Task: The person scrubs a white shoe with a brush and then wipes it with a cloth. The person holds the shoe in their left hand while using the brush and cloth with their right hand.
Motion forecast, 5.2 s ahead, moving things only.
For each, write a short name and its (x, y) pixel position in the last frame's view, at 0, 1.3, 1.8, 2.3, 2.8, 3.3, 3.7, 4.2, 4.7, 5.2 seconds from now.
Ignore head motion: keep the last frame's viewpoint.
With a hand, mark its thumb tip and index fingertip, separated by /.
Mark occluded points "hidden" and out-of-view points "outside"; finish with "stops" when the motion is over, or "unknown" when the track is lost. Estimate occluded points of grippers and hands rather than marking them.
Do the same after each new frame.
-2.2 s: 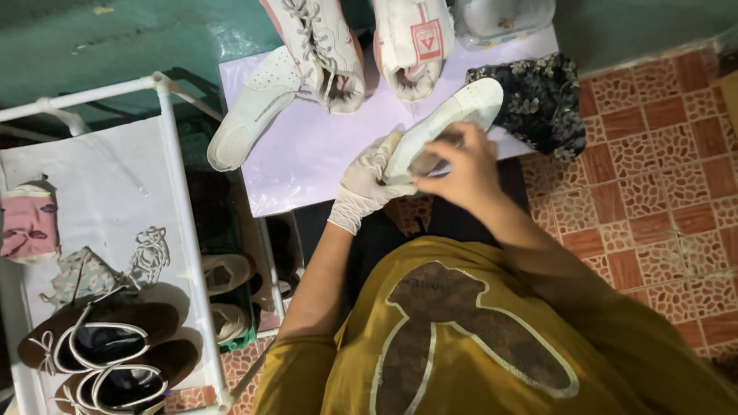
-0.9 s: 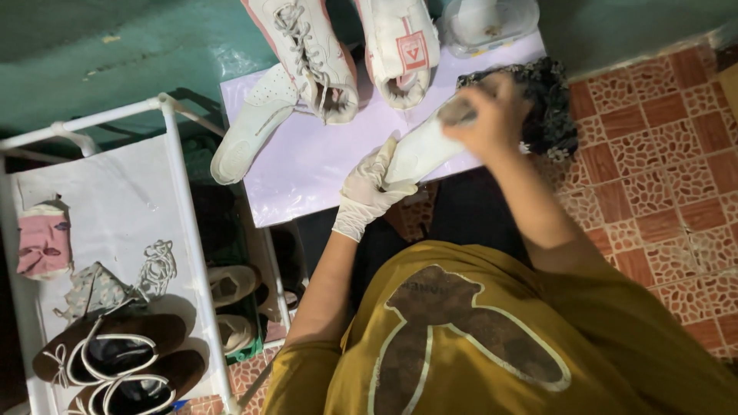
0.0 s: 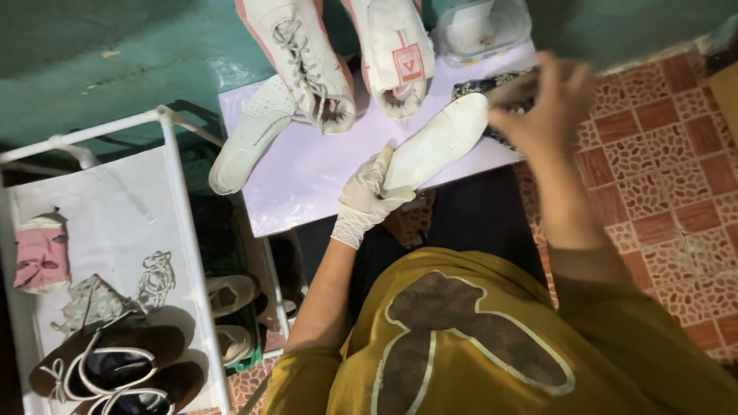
brown shoe brush: (515, 91) (492, 101) (471, 99) (456, 136) (485, 117) (464, 138) (475, 123) (455, 109) (487, 87) (463, 133)
right hand: (494, 110)/(534, 55) (462, 119)/(506, 70) (448, 120)/(476, 65) (434, 161)/(446, 109) (462, 140)/(491, 89) (444, 163)/(461, 109) (462, 140)/(480, 89) (441, 121)/(457, 68) (469, 102)/(495, 55) (443, 155)/(466, 125)

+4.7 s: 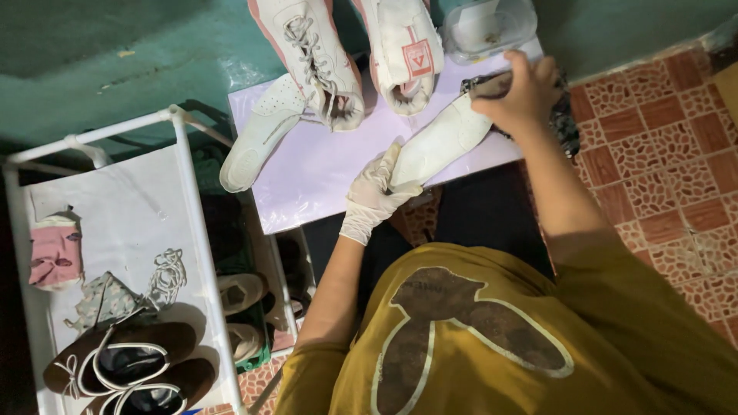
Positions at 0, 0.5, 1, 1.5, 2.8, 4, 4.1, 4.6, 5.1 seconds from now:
white insole: (443, 141) (439, 141) (444, 139) (441, 144) (445, 140) (444, 141) (444, 140) (440, 154) (371, 198)
brown shoe brush: (497, 86) (474, 132) (495, 120) (475, 112) (504, 94) (537, 87) (531, 87) (468, 87) (467, 96)
left hand: (419, 193)/(398, 142) (419, 193)/(398, 142) (418, 197)/(398, 141) (419, 194)/(399, 142) (421, 194)/(398, 144) (418, 193)/(395, 145) (419, 195)/(395, 145) (410, 203)/(393, 151) (339, 248)/(316, 209)
right hand: (479, 102)/(505, 55) (454, 154)/(477, 124) (475, 142)/(504, 113) (450, 128)/(472, 102) (476, 108)/(504, 87) (559, 89)/(536, 80) (547, 94)/(528, 90) (454, 120)/(483, 101) (456, 128)/(483, 113)

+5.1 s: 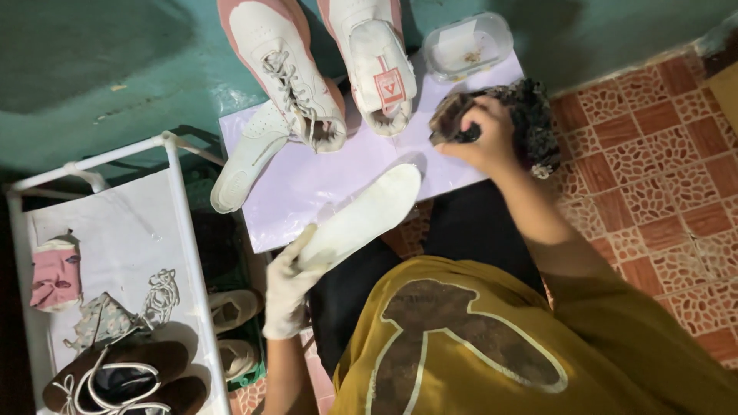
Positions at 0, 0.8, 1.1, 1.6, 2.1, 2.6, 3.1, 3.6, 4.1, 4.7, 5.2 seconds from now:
white insole: (361, 218) (308, 217) (295, 217) (277, 230) (304, 225) (429, 164) (440, 165) (441, 174) (441, 158) (445, 158) (429, 154)
brown shoe brush: (450, 118) (420, 115) stops
dark floral cloth: (525, 122) (492, 125) (470, 158) (402, 190) (530, 127) (528, 125) (525, 127) (522, 146) (553, 150) (559, 160) (554, 146)
left hand: (330, 268)/(308, 230) (281, 274)/(250, 240) (271, 280)/(235, 247) (251, 305)/(217, 267) (274, 293)/(240, 257) (396, 205)/(381, 165) (418, 212)/(397, 156) (410, 209)/(397, 159) (420, 202)/(392, 152) (419, 207)/(395, 155) (410, 200)/(387, 161)
right hand: (442, 147)/(467, 133) (459, 144)/(457, 116) (431, 183)/(430, 161) (375, 215)/(359, 204) (509, 134)/(507, 112) (513, 132)/(513, 115) (521, 121)/(520, 98) (503, 160)/(496, 143) (547, 158)/(563, 120) (558, 148)/(564, 131) (602, 125)/(592, 101)

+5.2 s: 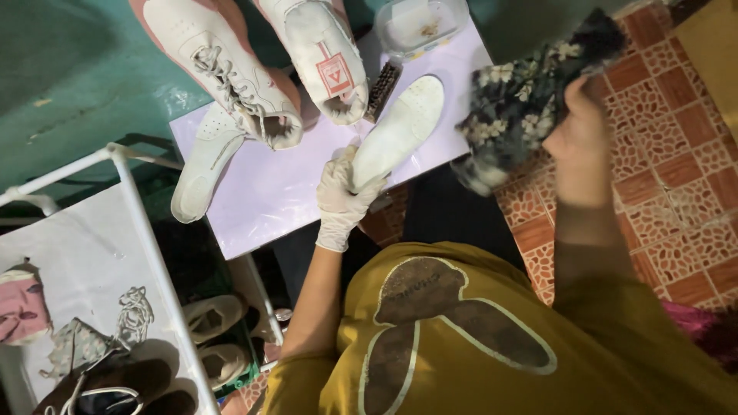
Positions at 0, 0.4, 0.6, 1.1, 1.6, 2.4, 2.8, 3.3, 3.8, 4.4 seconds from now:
white insole: (399, 131) (376, 151) (376, 149) (392, 146) (392, 141) (416, 134) (418, 133) (420, 131) (420, 128) (421, 121)
dark floral cloth: (528, 106) (464, 114) (460, 113) (487, 102) (485, 93) (490, 101) (496, 108) (497, 105) (500, 102) (500, 97)
left hand: (386, 183)/(356, 145) (368, 202)/(340, 175) (373, 204)/(340, 168) (384, 196)/(353, 161) (381, 196)/(357, 160) (402, 188)/(375, 161) (406, 192)/(381, 152) (402, 187)/(375, 157) (413, 187)/(379, 151) (411, 181)/(381, 150)
right hand: (576, 77)/(564, 52) (489, 103)/(494, 78) (445, 160)/(426, 111) (480, 117)/(476, 103) (476, 111)/(461, 105) (495, 91)/(484, 72) (471, 107)/(463, 94) (457, 96)/(461, 86) (463, 95)/(460, 84) (463, 89)/(463, 88)

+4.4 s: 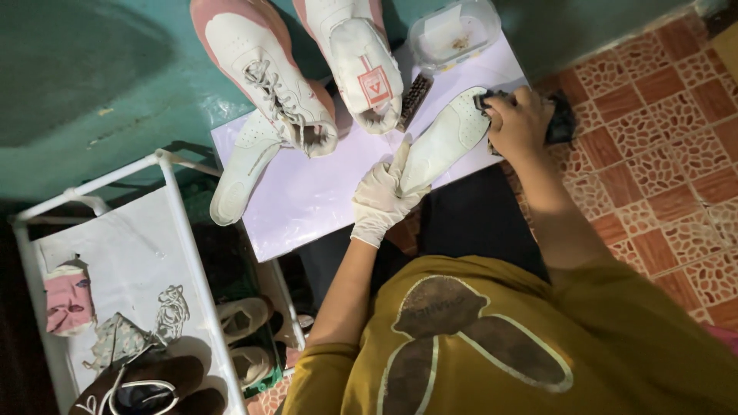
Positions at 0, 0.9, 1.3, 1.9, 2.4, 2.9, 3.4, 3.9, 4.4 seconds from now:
dark floral cloth: (525, 116) (523, 119) (520, 142) (514, 124) (511, 119) (535, 114) (537, 122) (515, 111) (516, 125)
right hand: (487, 107)/(487, 106) (482, 113)/(482, 108) (478, 140)/(475, 135) (465, 132)/(457, 120) (456, 127)/(450, 116) (489, 109)/(487, 98) (492, 123)/(483, 113) (495, 100)/(490, 88) (470, 145)/(458, 139)

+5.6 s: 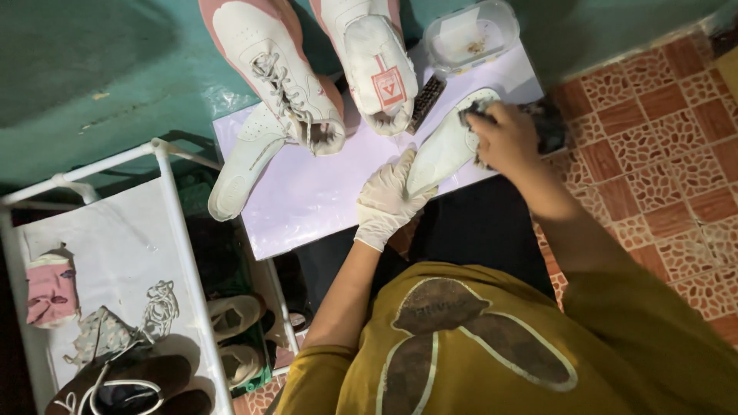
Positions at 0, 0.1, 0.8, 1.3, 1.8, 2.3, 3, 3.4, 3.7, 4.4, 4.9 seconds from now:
white insole: (450, 143) (449, 144) (447, 152) (448, 151) (453, 145) (453, 143) (442, 141) (450, 138) (438, 150) stops
dark floral cloth: (521, 127) (528, 122) (519, 128) (523, 130) (521, 153) (487, 178) (494, 163) (469, 171) (498, 141) (491, 149) (488, 148)
left hand: (432, 195)/(413, 147) (432, 196)/(413, 146) (432, 204)/(412, 149) (429, 205)/(412, 151) (428, 199)/(410, 149) (432, 205)/(414, 145) (427, 205)/(406, 151) (426, 207)/(406, 146) (433, 207)/(409, 145) stops
right hand: (479, 133)/(466, 118) (489, 120)/(483, 104) (475, 122)/(469, 108) (485, 127)/(469, 112) (475, 159)/(465, 149) (452, 188)/(434, 182) (462, 170)/(445, 161) (438, 185)/(416, 181) (472, 137)/(454, 127) (461, 144)/(449, 131) (456, 146)/(442, 132)

